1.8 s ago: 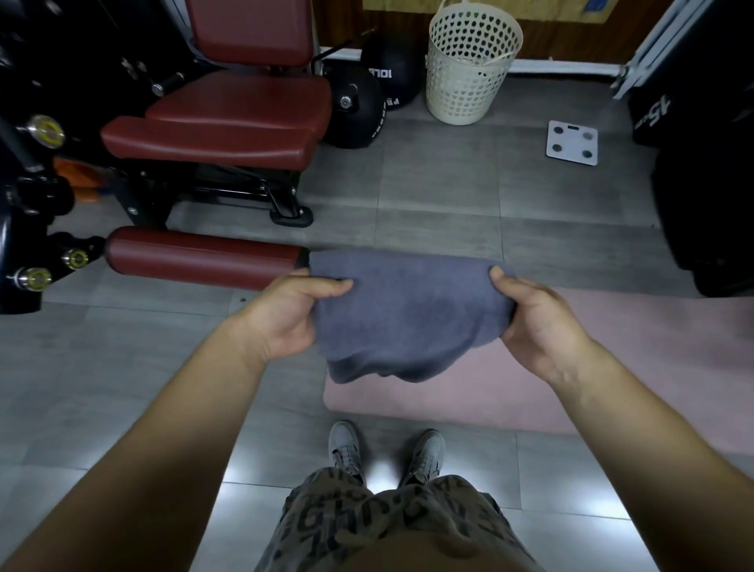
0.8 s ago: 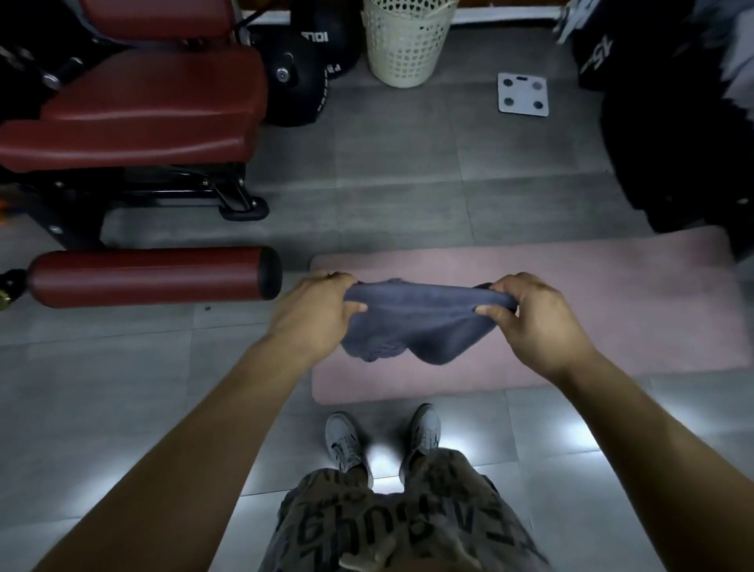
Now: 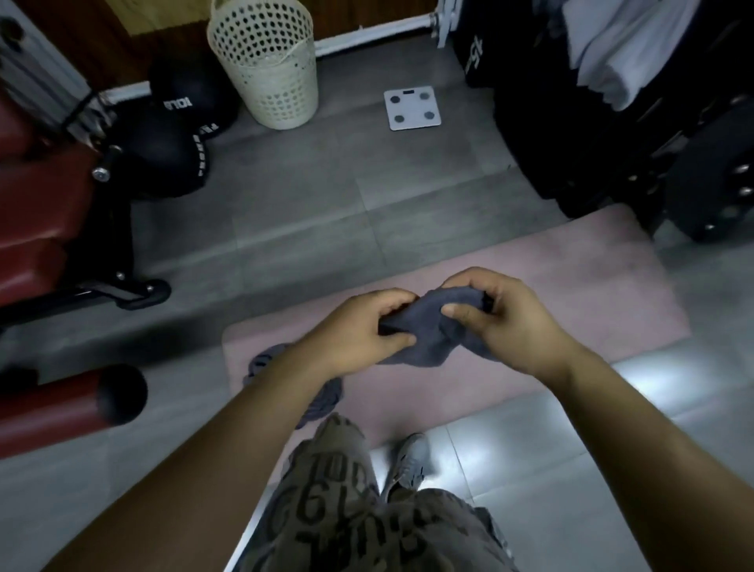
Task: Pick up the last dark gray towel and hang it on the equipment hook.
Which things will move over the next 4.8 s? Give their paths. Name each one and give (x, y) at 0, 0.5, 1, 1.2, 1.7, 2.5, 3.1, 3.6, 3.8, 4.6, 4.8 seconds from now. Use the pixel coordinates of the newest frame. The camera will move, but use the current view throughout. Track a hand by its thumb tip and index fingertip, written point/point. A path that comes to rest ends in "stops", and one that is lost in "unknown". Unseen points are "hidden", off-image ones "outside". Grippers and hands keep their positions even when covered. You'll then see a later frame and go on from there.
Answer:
dark gray towel: (434, 327) (476, 104) outside outside outside outside outside outside outside outside outside
left hand: (407, 336)/(423, 308) (478, 82)/(475, 84) outside outside outside outside outside outside outside outside outside
right hand: (447, 306)/(443, 300) (508, 57)/(509, 50) outside outside outside outside outside outside outside outside outside

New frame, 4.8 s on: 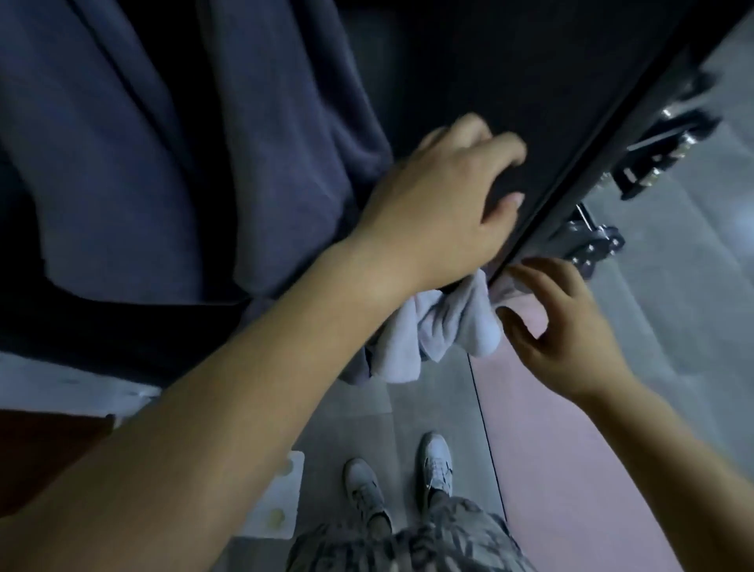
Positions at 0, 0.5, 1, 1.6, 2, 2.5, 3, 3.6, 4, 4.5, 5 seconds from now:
left hand: (518, 189)/(513, 160) (649, 438)/(656, 403) outside outside outside outside outside outside outside outside unknown
right hand: (505, 308)/(509, 270) (638, 542)/(664, 523) outside outside outside outside outside outside outside outside unknown

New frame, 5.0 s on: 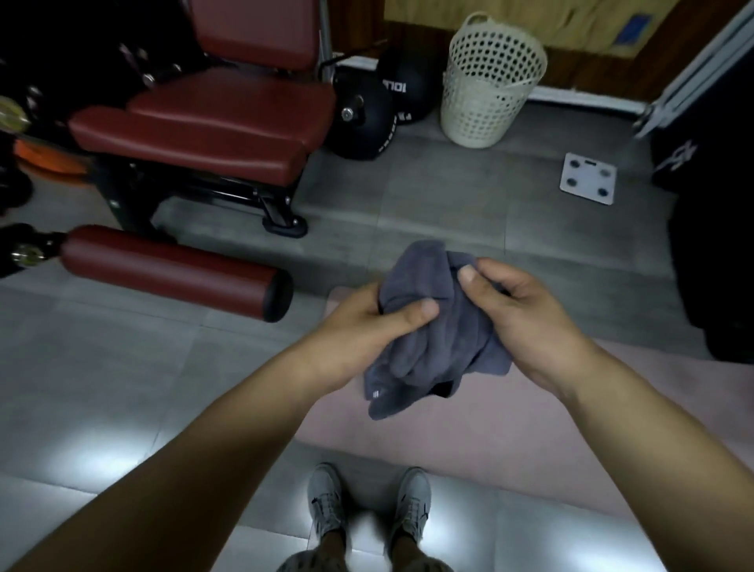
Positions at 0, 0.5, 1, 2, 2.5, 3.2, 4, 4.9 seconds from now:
dark gray towel with white logo and tag: (432, 324) (408, 322) (433, 381) (443, 390) (424, 366) (504, 425) (494, 432) (436, 404)
left hand: (435, 305)/(435, 299) (385, 264)/(409, 265) (362, 245)/(397, 246) (414, 313)/(411, 331) (394, 225)/(420, 222) (493, 373)/(462, 356) (501, 370)/(497, 368) (435, 295)/(443, 314)
right hand: (463, 272)/(442, 283) (491, 241)/(484, 255) (493, 300)/(478, 316) (561, 280)/(530, 284) (469, 384)/(476, 386) (512, 338)/(472, 343) (586, 400)/(542, 340) (485, 390)/(509, 409)

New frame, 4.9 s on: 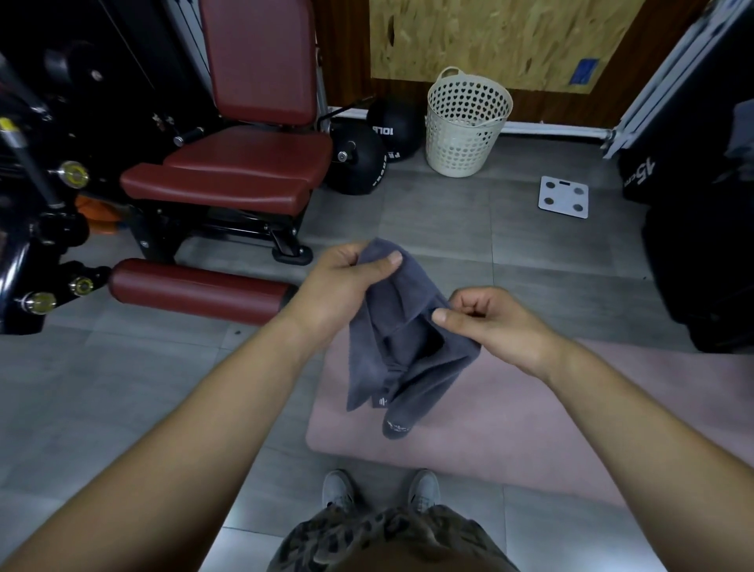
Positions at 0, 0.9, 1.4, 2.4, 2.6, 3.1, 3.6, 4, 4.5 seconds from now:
dark gray towel with white logo and tag: (406, 336) (441, 380) (425, 339) (447, 352) (445, 346) (441, 343) (455, 348) (441, 318) (471, 360)
left hand: (395, 256)/(401, 268) (453, 309)/(445, 317) (361, 258)/(353, 270) (422, 285)/(421, 289) (399, 287)/(397, 290) (402, 309)/(405, 295) (416, 271)/(418, 274) (373, 264)/(376, 270) (451, 295)/(448, 303)
right hand: (430, 312)/(452, 332) (469, 333)/(483, 339) (484, 334)/(513, 358) (501, 310)/(533, 337) (495, 327)/(506, 333) (499, 295)/(528, 311) (491, 318)/(530, 328) (502, 326)/(518, 338) (490, 331)/(494, 334)

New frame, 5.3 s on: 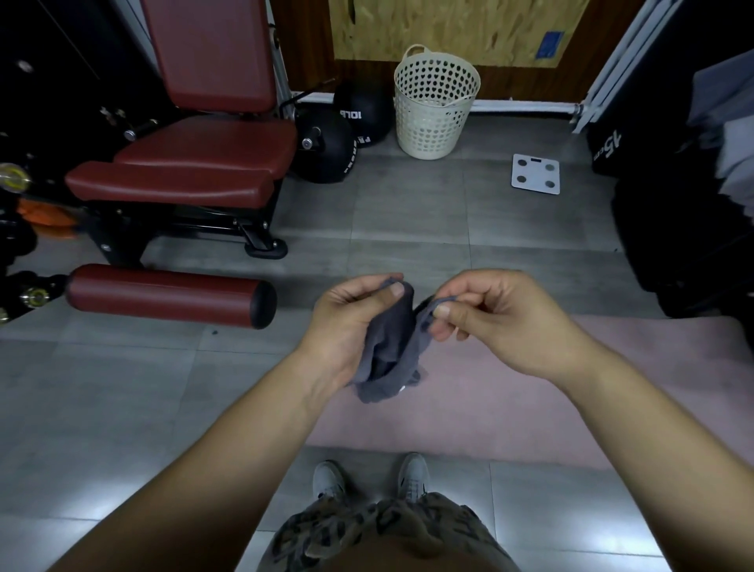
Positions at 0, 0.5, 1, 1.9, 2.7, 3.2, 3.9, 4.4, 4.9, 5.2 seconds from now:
dark gray towel with white logo and tag: (395, 340) (433, 354) (412, 349) (394, 312) (385, 316) (383, 330) (379, 317) (390, 308) (373, 328) (390, 323)
left hand: (399, 291)/(401, 283) (411, 305)/(423, 293) (402, 289)/(414, 282) (317, 224)/(325, 217) (314, 240)/(325, 237) (273, 209)/(285, 206) (241, 248)/(247, 243) (247, 248)/(257, 241) (226, 252)/(232, 243) (232, 270)/(233, 257)
right hand: (435, 311)/(430, 312) (421, 301)/(431, 298) (437, 288)/(426, 322) (451, 318)/(450, 304) (457, 301)/(473, 316) (450, 360)/(476, 377) (521, 333)/(526, 337) (529, 309)/(540, 316) (523, 329)/(530, 338) (530, 305)/(540, 302)

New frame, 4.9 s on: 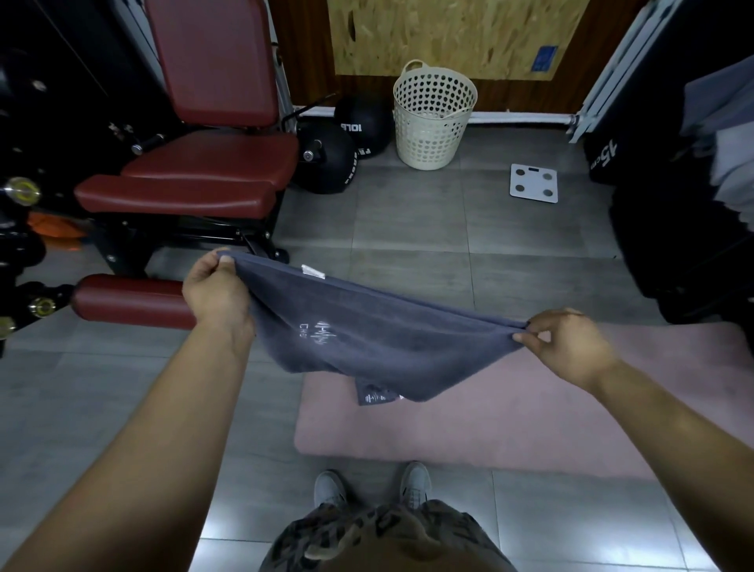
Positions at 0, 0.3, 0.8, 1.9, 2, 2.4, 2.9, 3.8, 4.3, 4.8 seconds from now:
dark gray towel with white logo and tag: (371, 333) (388, 328) (393, 324) (401, 353) (399, 347) (377, 330) (362, 331) (381, 324) (410, 345) (410, 326)
left hand: (229, 260)/(235, 251) (234, 277)/(235, 264) (238, 280)/(235, 283) (409, 327)/(408, 310) (407, 330)/(403, 312) (357, 267)/(366, 262) (337, 254)/(348, 251) (285, 261)/(296, 262) (347, 349)/(348, 309) (346, 301)/(361, 283)
right hand: (518, 333)/(525, 342) (524, 309)/(533, 306) (532, 284)/(530, 288) (421, 318)/(407, 319) (427, 319)/(407, 321) (444, 325)/(436, 297) (407, 360)/(392, 342) (443, 305)/(444, 307) (455, 309)/(452, 316) (525, 270)/(444, 280)

